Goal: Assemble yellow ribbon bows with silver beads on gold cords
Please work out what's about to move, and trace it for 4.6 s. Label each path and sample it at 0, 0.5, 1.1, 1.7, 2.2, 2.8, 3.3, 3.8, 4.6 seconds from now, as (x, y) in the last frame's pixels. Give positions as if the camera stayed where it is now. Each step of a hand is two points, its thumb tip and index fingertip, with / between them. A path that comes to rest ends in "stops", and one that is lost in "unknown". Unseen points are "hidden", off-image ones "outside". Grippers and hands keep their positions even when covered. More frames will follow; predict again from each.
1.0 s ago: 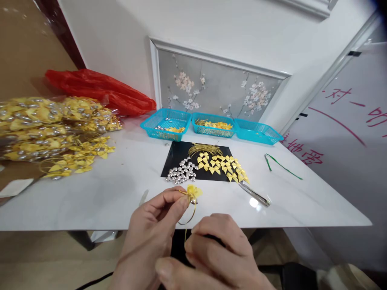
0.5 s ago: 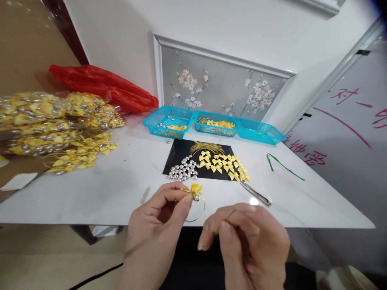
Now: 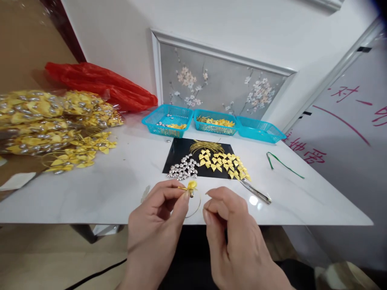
yellow ribbon bow with silver bead and gold cord: (192, 188) (194, 192) (196, 192) (200, 196) (194, 189) (190, 188) (186, 190) (185, 193) (190, 194)
left hand: (189, 193)/(188, 200) (191, 193)/(191, 201) (191, 192)/(190, 200) (201, 193)/(196, 199) (196, 189)/(190, 193) (193, 190)/(186, 198) (185, 197)/(180, 201) (175, 202)/(180, 208) (182, 200)/(187, 206)
right hand: (213, 214)/(202, 197) (214, 205)/(199, 212) (217, 201)/(205, 209) (216, 203)/(202, 202) (210, 213)/(193, 213) (181, 232)/(166, 247) (180, 253)/(166, 270) (195, 211)/(184, 224) (199, 204)/(188, 202)

